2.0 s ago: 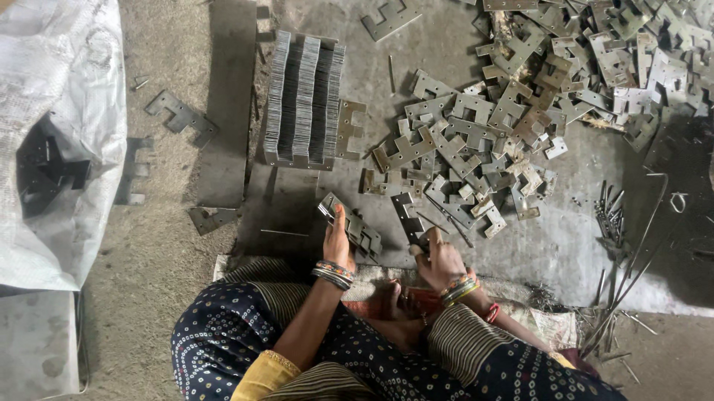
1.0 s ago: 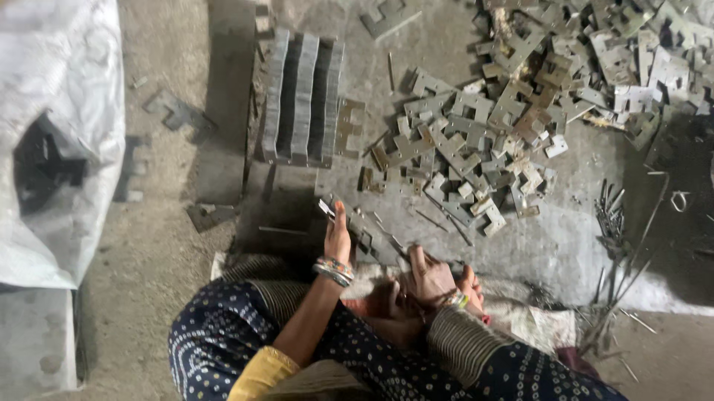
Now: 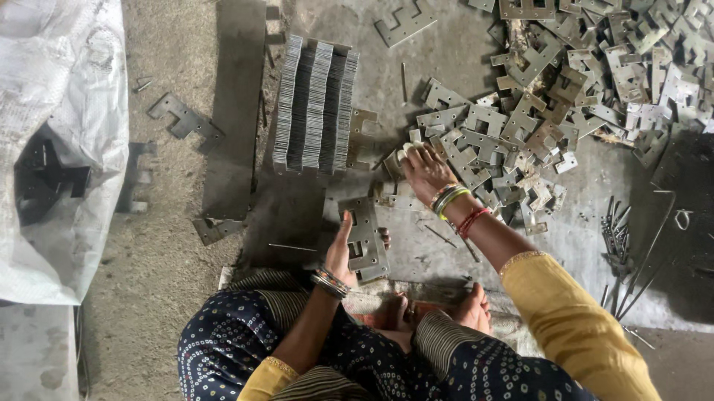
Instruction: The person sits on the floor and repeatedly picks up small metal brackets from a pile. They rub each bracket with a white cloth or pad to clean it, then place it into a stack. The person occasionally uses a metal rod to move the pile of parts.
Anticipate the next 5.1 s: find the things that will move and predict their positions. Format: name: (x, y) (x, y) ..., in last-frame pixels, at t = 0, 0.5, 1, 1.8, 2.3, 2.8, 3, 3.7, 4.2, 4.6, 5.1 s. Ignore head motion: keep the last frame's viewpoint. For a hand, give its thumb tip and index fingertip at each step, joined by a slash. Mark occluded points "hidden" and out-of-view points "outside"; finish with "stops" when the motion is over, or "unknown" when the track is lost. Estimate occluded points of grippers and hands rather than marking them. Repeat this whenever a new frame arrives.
first bunch of notched metal plates: (364, 237) (365, 230) (367, 235) (383, 227) (379, 229) (386, 227) (389, 233) (369, 234) (368, 233) (371, 238) (378, 237)
brownish notched metal plate: (360, 138) (360, 138) (360, 138) (365, 155) (411, 161) (435, 212) (417, 216) hidden hidden hidden hidden
thin metal rod: (469, 247) (469, 247) (469, 247) (469, 247) (469, 247) (469, 247) (471, 249) (476, 252) (480, 254) (546, 252) (585, 271)
left hand: (346, 217)/(343, 216) (340, 207)/(360, 209) (344, 206)/(368, 208) (387, 241)/(385, 235) (392, 239)/(385, 234) (394, 247)/(393, 232) (393, 248)/(393, 235) (368, 224)/(379, 226) (361, 217)/(379, 223) (362, 221)/(382, 226) (367, 218)/(392, 223)
right hand: (416, 174)/(406, 158) (419, 203)/(410, 188) (417, 209)/(401, 202) (396, 152)/(376, 139) (423, 180)/(419, 159) (445, 219)/(441, 191) (432, 226)/(426, 194) (417, 193)/(407, 181) (478, 268)/(463, 256) (542, 250)/(531, 242) (530, 269)/(530, 266)

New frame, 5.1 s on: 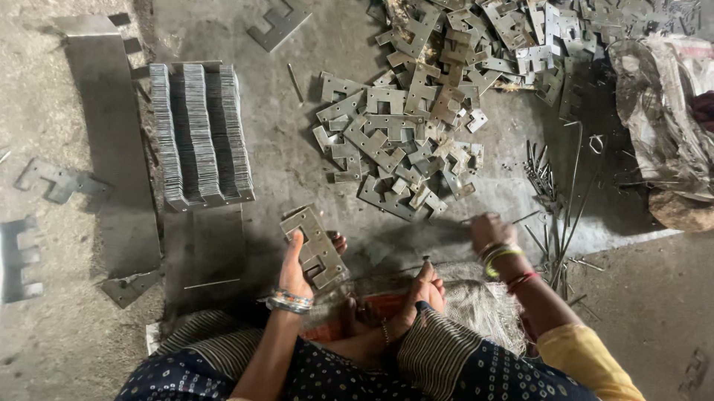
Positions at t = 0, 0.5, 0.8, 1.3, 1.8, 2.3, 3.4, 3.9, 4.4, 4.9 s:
grey notched metal plate: (384, 200) (384, 200) (384, 200) (384, 200) (384, 200) (384, 200) (384, 200) (373, 184) hidden hidden
left hand: (296, 233)/(327, 228) (313, 229)/(336, 232) (317, 232)/(329, 231) (314, 237)/(322, 227) (298, 229)/(321, 227) (296, 231)/(328, 232) (308, 228)/(329, 231) (288, 223)/(332, 226) (300, 227)/(332, 230) (304, 231)/(326, 234)
right hand: (472, 231)/(471, 228) (373, 163)/(374, 144) (370, 175)/(369, 156) (379, 181)/(376, 162) (394, 152)/(398, 127) (424, 171)/(418, 149) (413, 175)/(418, 156) (388, 188)/(394, 165) (366, 184)/(384, 159) (379, 214)/(378, 196)

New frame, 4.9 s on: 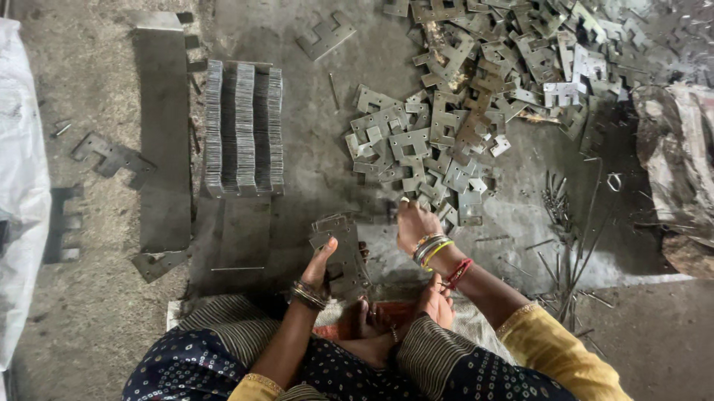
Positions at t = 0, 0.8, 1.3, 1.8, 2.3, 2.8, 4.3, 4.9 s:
left hand: (331, 236)/(350, 242) (343, 239)/(358, 240) (329, 234)/(358, 240) (322, 230)/(358, 241) (323, 233)/(354, 241) (319, 228)/(339, 229) (344, 245)/(361, 245) (341, 243)/(361, 237)
right hand: (405, 229)/(406, 211) (438, 235)/(436, 217) (473, 201)/(476, 175) (443, 218)/(440, 198) (438, 222)/(438, 197) (427, 242)/(412, 227) (439, 206)/(432, 191) (437, 257)/(433, 231)

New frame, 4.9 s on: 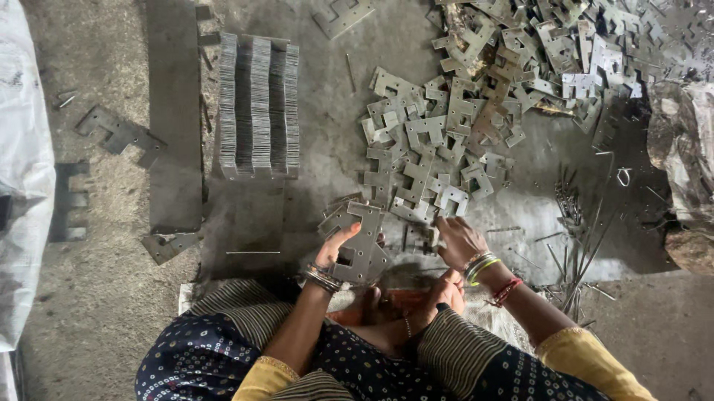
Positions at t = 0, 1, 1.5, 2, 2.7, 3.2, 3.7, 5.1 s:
first bunch of notched metal plates: (356, 239) (357, 234) (379, 249) (353, 234) (356, 242) (355, 239) (341, 226) hidden
left hand: (348, 232)/(368, 226) (366, 241)/(363, 230) (372, 256)/(364, 237) (297, 214)/(321, 193) (332, 220)/(331, 212) (337, 261)/(327, 212) (308, 241)/(309, 205) (293, 202)/(259, 153)
right hand: (443, 248)/(440, 221) (411, 240)/(418, 212) (381, 262)/(383, 230) (369, 253)/(386, 204) (375, 257)/(385, 214) (385, 249)/(385, 212) (363, 242)/(366, 210) (406, 191)/(410, 171)

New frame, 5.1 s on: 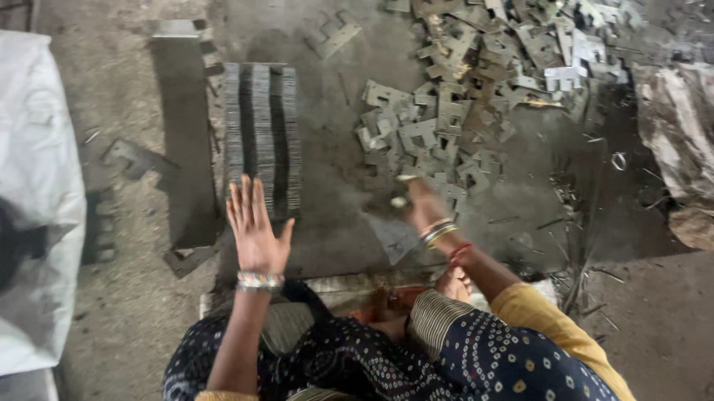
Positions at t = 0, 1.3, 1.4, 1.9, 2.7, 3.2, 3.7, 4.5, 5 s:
second bunch of notched metal plates: hidden (381, 247) (381, 246) (388, 242) (376, 239) (369, 245) (371, 243) (366, 251) (358, 246)
left hand: (293, 222)/(256, 180) (396, 251)/(391, 243) (396, 248)/(393, 244) (383, 208)/(385, 216) (362, 218)/(377, 218) (356, 235)/(367, 225) (356, 231)/(368, 223) (354, 244)/(362, 229) (344, 229)/(361, 227)
right hand: (406, 202)/(408, 183) (474, 212)/(491, 198) (481, 213)/(494, 199) (436, 235)/(429, 219) (434, 213)/(436, 196) (436, 189)/(439, 179) (444, 236)/(435, 217) (453, 207)/(447, 183) (388, 196)/(402, 172)

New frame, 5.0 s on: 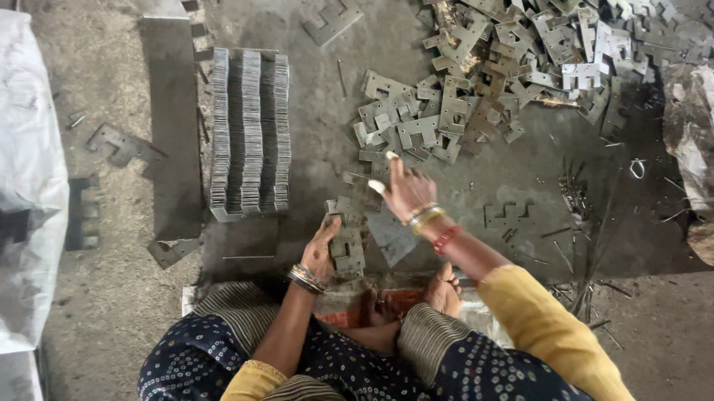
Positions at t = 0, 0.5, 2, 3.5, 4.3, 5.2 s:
second bunch of notched metal plates: (346, 237) (340, 238) (362, 240) (364, 242) (355, 241) (359, 235)
left hand: (332, 220)/(350, 218) (329, 226)/(333, 217) (337, 241)/(354, 226) (349, 214)/(369, 225) (355, 236)/(358, 227) (354, 233)/(354, 227)
right hand: (380, 187)/(396, 163) (370, 185)/(393, 158) (463, 178)/(468, 144) (469, 210)/(460, 198) (466, 157)/(456, 145) (426, 187)/(428, 162)

